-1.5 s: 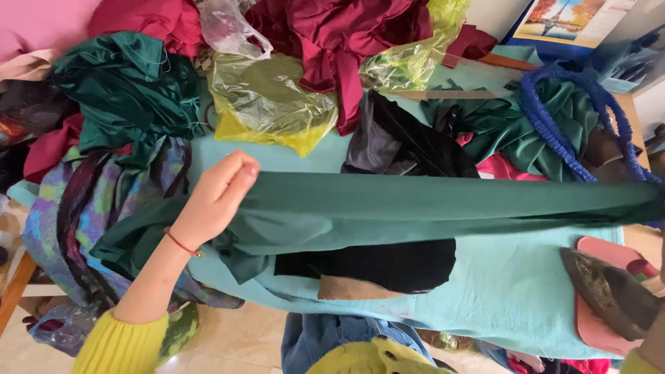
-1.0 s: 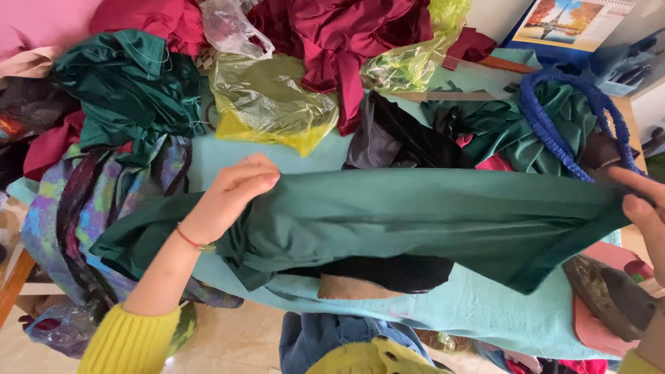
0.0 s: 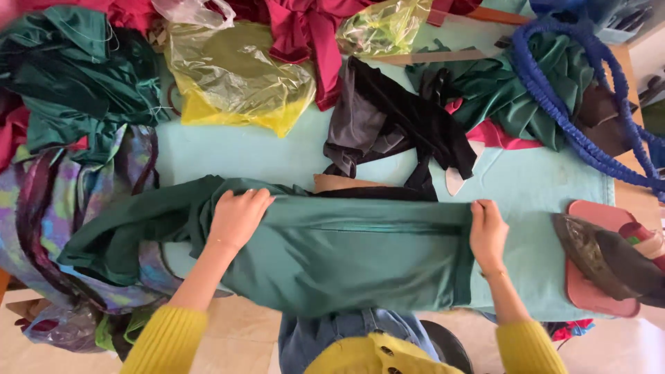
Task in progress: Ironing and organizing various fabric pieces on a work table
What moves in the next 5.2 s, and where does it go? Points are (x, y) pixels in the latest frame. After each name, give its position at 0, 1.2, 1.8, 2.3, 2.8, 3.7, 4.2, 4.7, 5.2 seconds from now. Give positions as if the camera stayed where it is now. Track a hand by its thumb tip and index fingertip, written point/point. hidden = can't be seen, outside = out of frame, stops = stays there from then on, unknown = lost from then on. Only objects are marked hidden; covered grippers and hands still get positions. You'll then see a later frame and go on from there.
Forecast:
dark green zippered garment: (301, 247) (271, 243) (266, 241) (276, 238) (279, 238) (226, 230) stops
black satin pressing cloth: (395, 119) (395, 119) (395, 119) (395, 119) (395, 119) (466, 189) (437, 258) (390, 246) (382, 235)
left hand: (268, 199)/(258, 207) (364, 271)/(347, 250) (339, 251)/(318, 216) (383, 258)/(362, 221) (379, 258)/(356, 227) (417, 197)/(414, 183) (265, 282)/(256, 266) (298, 216)/(296, 191) (391, 263)/(380, 224)
right hand: (480, 205)/(476, 206) (315, 188)/(324, 190) (399, 196)/(398, 175) (402, 214)/(400, 188) (425, 163)/(434, 143) (520, 152)/(517, 157) (660, 249)/(639, 255) (480, 195)/(481, 184) (397, 258)/(392, 224)

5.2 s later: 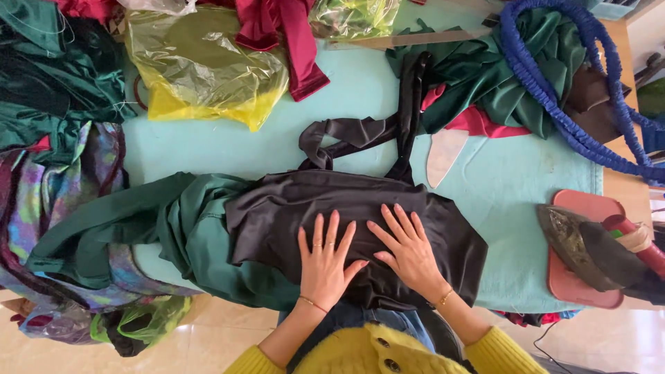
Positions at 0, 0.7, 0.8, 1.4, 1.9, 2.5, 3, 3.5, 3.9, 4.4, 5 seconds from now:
black satin pressing cloth: (355, 234) (347, 234) (348, 235) (338, 237) stops
steam iron with blue hose: (603, 252) (599, 249) (600, 253) (386, 245) (343, 231) (352, 237) (352, 235) (374, 238) (378, 240) (430, 245) (476, 283)
left hand: (367, 261)/(354, 222) (398, 267)/(391, 226) (373, 256)/(355, 219) (307, 246)/(287, 219) (276, 243)/(262, 220) (265, 247)/(257, 221) (266, 247)/(265, 219) (268, 244)/(268, 219) (284, 240)/(283, 219) (316, 230)/(304, 210) (296, 208)/(284, 180)
right hand: (372, 256)/(368, 222) (615, 247)/(661, 225) (608, 243)/(627, 232) (380, 244)/(393, 225) (319, 236)/(341, 217) (331, 241)/(343, 217) (327, 236)/(349, 218) (353, 242)/(378, 229) (356, 246)/(383, 235) (420, 251)/(437, 232) (470, 288)/(482, 268)

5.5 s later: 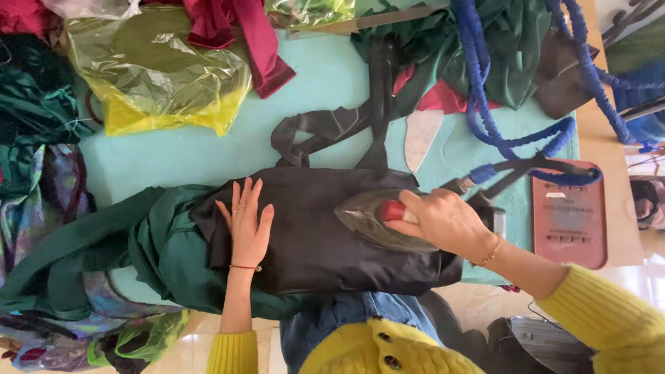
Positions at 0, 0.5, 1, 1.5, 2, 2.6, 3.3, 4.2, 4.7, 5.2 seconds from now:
dark green zippered garment: (168, 244) (168, 244) (168, 244) (168, 244) (168, 244) (168, 244) (240, 260) (291, 267) (320, 187) (226, 192)
black satin pressing cloth: (322, 231) (322, 231) (322, 231) (334, 231) (359, 263) (489, 224) (341, 87) stops
steam iron with blue hose: (407, 220) (417, 222) (445, 228) (552, 243) (587, 231) (536, 264) stops
left hand: (272, 206)/(261, 182) (299, 206)/(291, 184) (328, 176)/(321, 158) (326, 167)/(320, 175) (427, 297)/(422, 291) (363, 265)/(363, 258) (282, 198)/(277, 201) (261, 272)/(252, 251) (158, 226)/(137, 214) (194, 244)/(180, 251)
right hand: (392, 225)/(410, 209) (397, 228)/(416, 209) (426, 224)/(445, 204) (529, 224)/(550, 203) (569, 214)/(586, 187) (526, 151)/(533, 164) (296, 203)/(290, 188) unknown

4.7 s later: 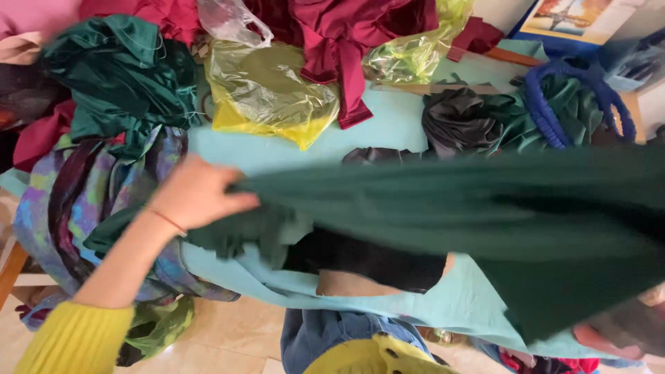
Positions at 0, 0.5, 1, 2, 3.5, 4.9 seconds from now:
dark green zippered garment: (384, 208) (315, 186) (304, 198) (318, 205) (323, 206) (324, 207)
left hand: (261, 200)/(240, 189) (271, 228)/(250, 233) (304, 196)/(288, 173) (318, 209)/(303, 188) (241, 218)/(245, 217) (323, 233)/(314, 227)

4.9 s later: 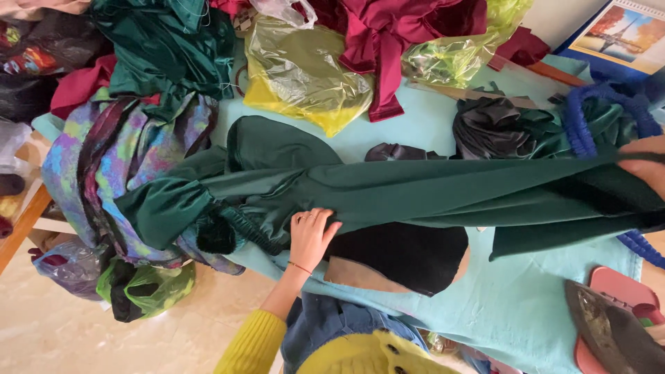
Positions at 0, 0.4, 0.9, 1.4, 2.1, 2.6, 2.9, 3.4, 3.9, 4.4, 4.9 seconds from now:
dark green zippered garment: (348, 195) (350, 191) (355, 190) (263, 264) (336, 250) (344, 250) (343, 248) (318, 240) (267, 224) stops
black satin pressing cloth: (492, 129) (492, 129) (492, 129) (492, 129) (492, 129) (492, 129) (492, 129) (492, 129) (492, 129) (502, 136) (510, 193)
left hand: (339, 223)/(330, 215) (319, 217)/(322, 217) (195, 192)/(198, 185) (138, 285)/(135, 283) (309, 174)/(305, 171) (343, 241)/(343, 209) (351, 242)/(335, 209) (373, 263)/(347, 224) (393, 260)/(383, 228) (411, 219)/(406, 196) (502, 183)/(508, 177)
right hand: (622, 160)/(611, 159) (629, 158)/(618, 158) (618, 169)/(610, 167) outside (479, 245)/(484, 252) (458, 248)/(462, 224) (455, 241)/(457, 216) (396, 217)/(388, 194) (460, 195)/(469, 179) (523, 151)/(516, 152) (515, 187)/(518, 163)

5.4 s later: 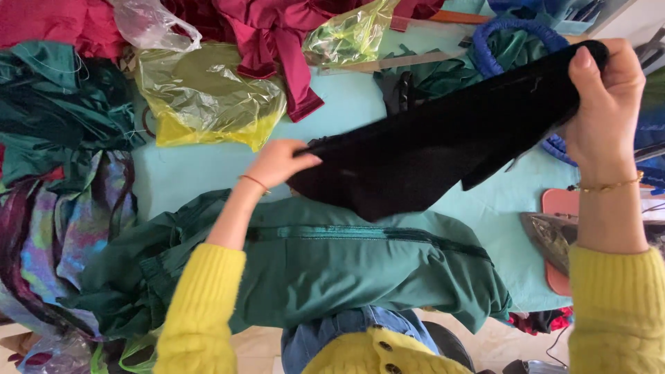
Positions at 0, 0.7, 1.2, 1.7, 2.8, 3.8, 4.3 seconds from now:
black satin pressing cloth: (431, 145) (355, 230) (347, 230) (354, 231) (340, 226) stops
steam iron with blue hose: (556, 241) (556, 241) (556, 241) (591, 255) (313, 219) (297, 218) (387, 238)
left hand: (320, 159)/(314, 159) (274, 288)/(265, 284) (376, 274)/(367, 233) (369, 261)/(358, 226) (270, 245)/(268, 228) (222, 242)/(232, 222) (239, 244)/(247, 229)
right hand: (574, 56)/(580, 63) (492, 261)/(479, 251) (453, 229)/(457, 196) (595, 247)/(602, 248) (317, 239)/(335, 221) (274, 233)/(289, 216) (384, 252)/(399, 231)

